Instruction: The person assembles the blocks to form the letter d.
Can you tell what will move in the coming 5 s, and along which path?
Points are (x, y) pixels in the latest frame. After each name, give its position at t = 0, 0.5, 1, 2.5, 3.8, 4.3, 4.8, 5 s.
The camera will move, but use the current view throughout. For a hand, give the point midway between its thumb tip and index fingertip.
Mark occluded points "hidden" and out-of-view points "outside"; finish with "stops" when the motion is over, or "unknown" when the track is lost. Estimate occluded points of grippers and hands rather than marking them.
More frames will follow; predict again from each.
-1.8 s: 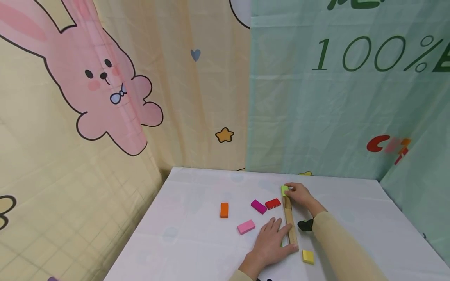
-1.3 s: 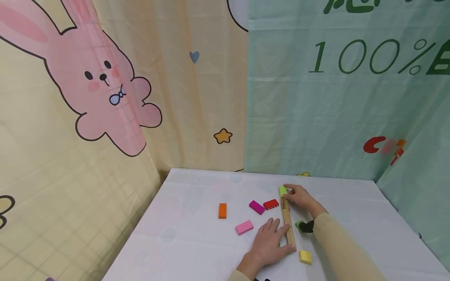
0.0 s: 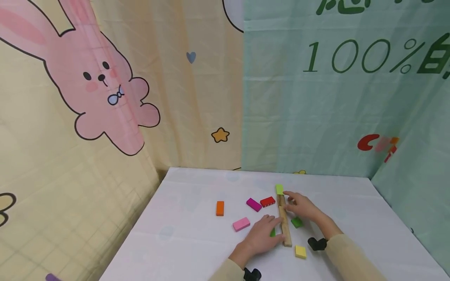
left hand: (285, 229) (273, 215) (263, 200) (266, 203) (268, 205) (265, 201) (261, 197) (258, 197)
right hand: (283, 201) (281, 211) (280, 223) stops

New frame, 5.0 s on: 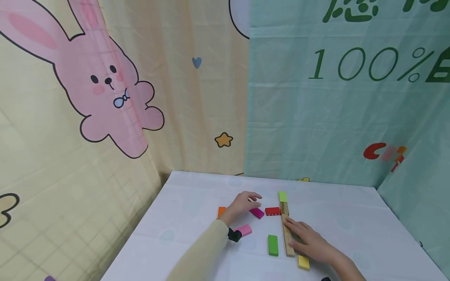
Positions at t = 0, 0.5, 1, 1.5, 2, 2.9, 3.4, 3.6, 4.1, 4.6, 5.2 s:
left hand: (261, 203) (257, 208) (257, 211) (256, 212) (255, 214) (254, 215) (257, 214) (257, 214) (259, 213) (261, 212) (262, 212)

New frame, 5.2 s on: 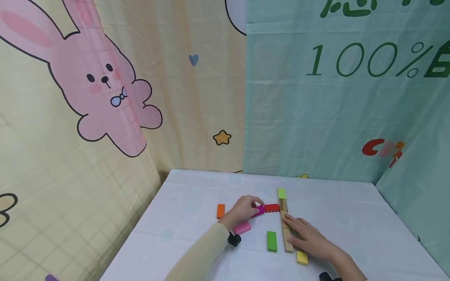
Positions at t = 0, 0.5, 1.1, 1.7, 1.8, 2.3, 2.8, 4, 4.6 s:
left hand: (261, 210) (260, 209) (260, 210) (260, 210) (260, 210) (259, 208) (252, 204) (223, 209) (222, 212)

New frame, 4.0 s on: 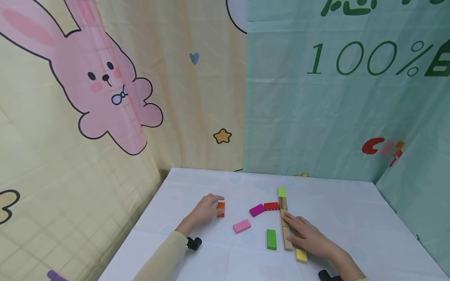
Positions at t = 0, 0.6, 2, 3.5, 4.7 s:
orange block: (221, 209) (221, 209) (229, 209) (244, 217) (247, 219)
pink block: (242, 226) (242, 226) (242, 226) (246, 230) (249, 233)
left hand: (223, 207) (222, 210) (228, 210) (245, 219) (248, 220)

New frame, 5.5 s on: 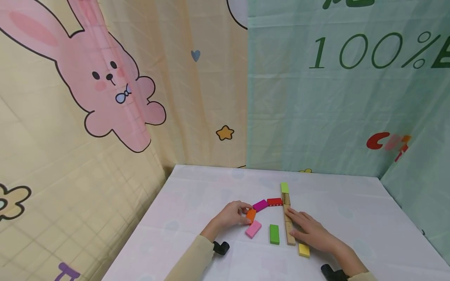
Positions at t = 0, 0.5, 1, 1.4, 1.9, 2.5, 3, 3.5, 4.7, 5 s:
left hand: (251, 217) (250, 214) (250, 213) (246, 207) (251, 211) stops

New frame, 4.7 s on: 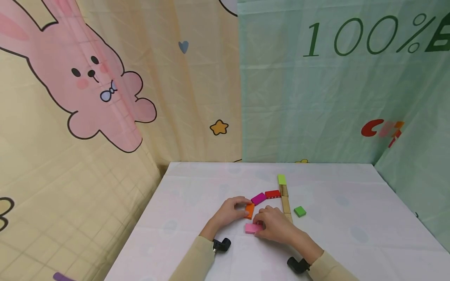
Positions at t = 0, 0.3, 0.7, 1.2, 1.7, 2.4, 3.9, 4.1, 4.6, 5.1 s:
right hand: (252, 232) (252, 233) (251, 232) (251, 231) (250, 230) (250, 230) (262, 221) (266, 222) (268, 229) (268, 229)

